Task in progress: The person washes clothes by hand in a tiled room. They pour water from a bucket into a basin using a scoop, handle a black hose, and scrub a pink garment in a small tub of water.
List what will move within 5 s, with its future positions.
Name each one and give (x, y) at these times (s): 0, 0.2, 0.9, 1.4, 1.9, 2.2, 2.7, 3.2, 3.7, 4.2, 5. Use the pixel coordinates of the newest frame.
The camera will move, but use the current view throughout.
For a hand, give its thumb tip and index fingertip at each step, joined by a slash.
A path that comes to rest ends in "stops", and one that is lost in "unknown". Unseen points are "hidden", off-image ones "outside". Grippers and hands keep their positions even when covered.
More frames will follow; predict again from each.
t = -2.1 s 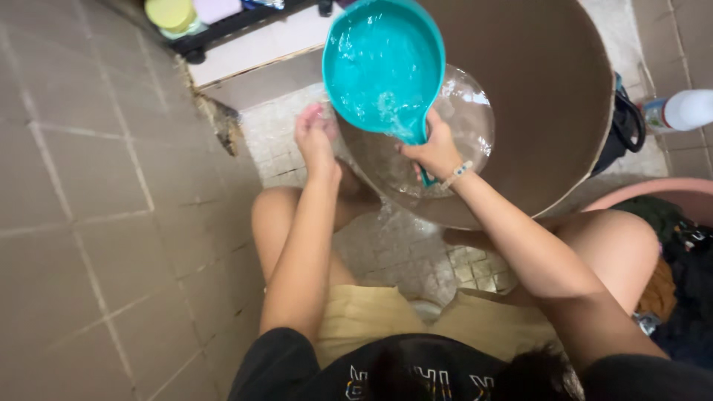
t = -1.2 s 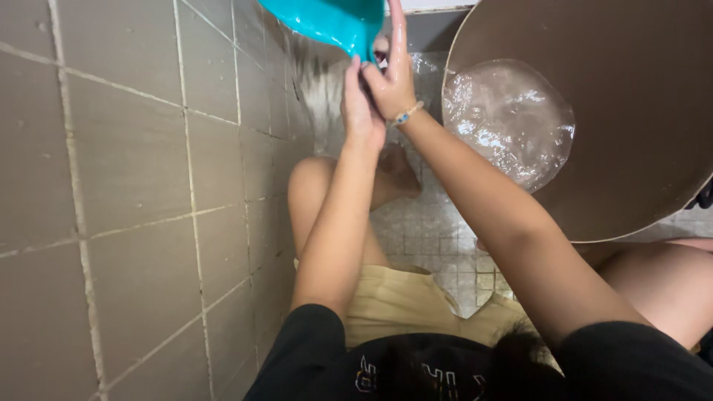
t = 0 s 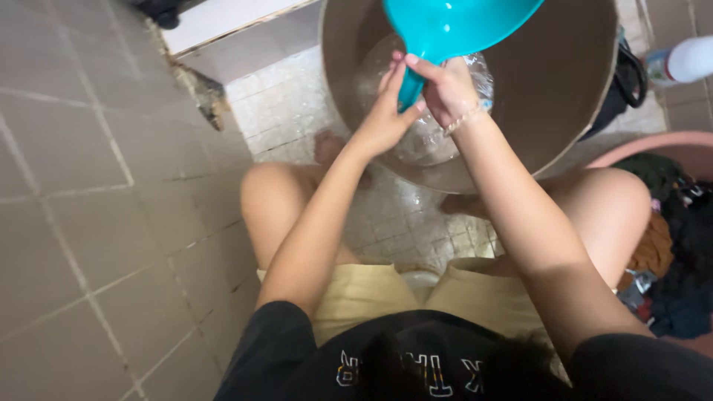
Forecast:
teal plastic water scoop: (459, 20) (458, 50) (456, 62) (400, 112) (396, 95) (368, 50) (332, 40) (437, 39) (479, 105) (416, 64) (408, 131)
left hand: (417, 100)/(403, 57) (395, 70)/(387, 39) (415, 24)/(418, 6) (407, 21)/(410, 4) (312, 45)/(305, 25) (297, 65)/(303, 58) (314, 63)/(326, 60) (347, 54)/(338, 32) (378, 45)/(374, 20) (386, 33)/(385, 11) (391, 31)/(394, 9)
right hand: (416, 63)/(416, 44) (457, 94)/(455, 85) (466, 72)/(457, 93) (400, 141)/(408, 144) (432, 158)/(438, 157) (395, 138)/(403, 139) (358, 116)/(375, 94) (452, 115)/(475, 94) (467, 140)/(481, 129) (415, 109)/(422, 95) (422, 172)/(415, 157)

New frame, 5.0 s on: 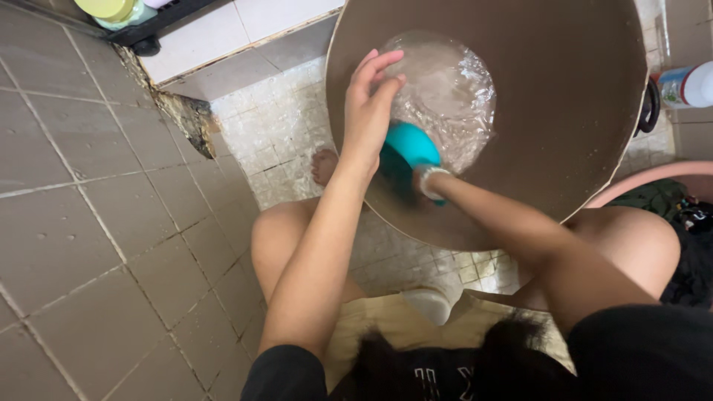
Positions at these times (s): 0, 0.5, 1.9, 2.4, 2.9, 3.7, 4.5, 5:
teal plastic water scoop: (410, 156) (412, 77) (321, 88) (483, 50) outside outside stops
left hand: (399, 81)/(401, 56) (386, 75)/(388, 53) (300, 93)/(295, 75) (374, 90)/(388, 74) (470, 59)/(482, 47) (468, 34)/(476, 18) outside (462, 16)/outside
right hand: (426, 198)/(418, 181) (373, 88)/(370, 86) (359, 126)/(354, 69) (482, 116)/(493, 95) outside outside outside outside

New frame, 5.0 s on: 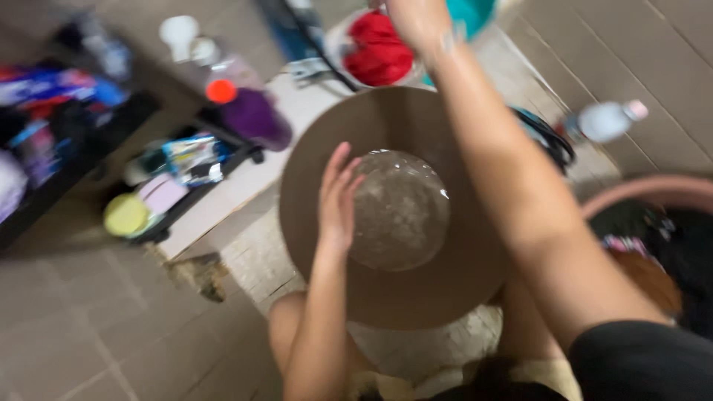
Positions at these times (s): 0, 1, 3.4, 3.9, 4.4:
large brown bucket: (399, 209) (399, 209) (399, 209) (399, 209) (399, 185)
black hose: (551, 139) (507, 146) (406, 182) (472, 195) (501, 220)
left hand: (345, 173)/(343, 146) (393, 193)/(393, 173) (367, 193)/(367, 199) (451, 231)/(442, 235) (357, 289)/(338, 271)
right hand: outside (555, 155)/(565, 158) (425, 31)/(421, 45) (408, 245)/(404, 234) (473, 236)/(476, 229)

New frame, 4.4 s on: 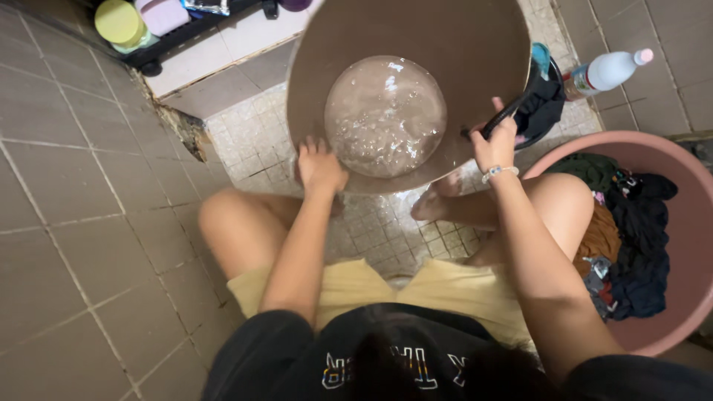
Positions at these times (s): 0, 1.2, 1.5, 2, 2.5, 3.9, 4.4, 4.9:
large brown bucket: (408, 78) (345, 137) (355, 133) (376, 138) (376, 114) stops
black hose: (504, 114) (420, 171) (450, 157) (435, 213) (391, 221) (392, 170) (399, 173) (407, 172)
left hand: (345, 169)/(329, 150) (349, 164)/(341, 145) (357, 181)/(348, 160) (398, 186)/(384, 170) (400, 191)/(399, 188) (406, 155)/(409, 145) (402, 134)/(406, 130) (412, 141)/(417, 136)
right hand: (472, 130)/(475, 125) (417, 169)/(414, 160) (428, 160)/(431, 151) (412, 184)/(402, 180) (397, 204)/(392, 198) outside unknown

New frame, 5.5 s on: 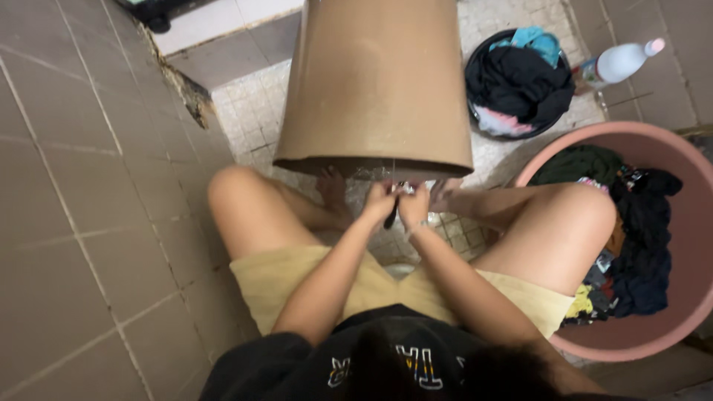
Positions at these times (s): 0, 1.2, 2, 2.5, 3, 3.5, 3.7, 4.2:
black hose: (393, 212) (399, 201) (405, 197) (393, 176) (390, 185) hidden hidden hidden
left hand: (402, 189)/(403, 185) (392, 163)/(386, 153) (372, 154)/(372, 144) (379, 130)/(379, 126) (381, 135)/(379, 127) (378, 171)/(377, 160) (377, 176)/(377, 165) (379, 178)/(378, 168)
right hand: (404, 189)/(406, 181) (402, 176)/(409, 166) (404, 176)/(412, 168) (385, 176)/(395, 160) (388, 174)/(398, 161) (375, 176)/(374, 166) (364, 182)/(363, 175) (387, 171)/(379, 167)

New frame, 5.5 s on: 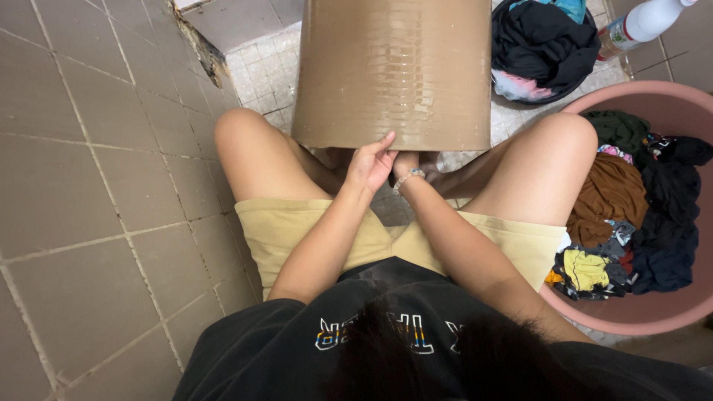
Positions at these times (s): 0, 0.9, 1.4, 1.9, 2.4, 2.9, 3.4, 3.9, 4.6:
large brown bucket: (394, 69) outside outside outside outside outside stops
black hose: hidden (481, 53) outside (421, 87) (445, 131) (468, 35) (443, 32) (442, 6) (399, 15)
right hand: (401, 133)/(393, 131) outside outside (424, 93)/(427, 95) (451, 133)/(454, 134) (479, 38)/(470, 37) (458, 34)/(463, 8) outside (331, 83)/(329, 74)

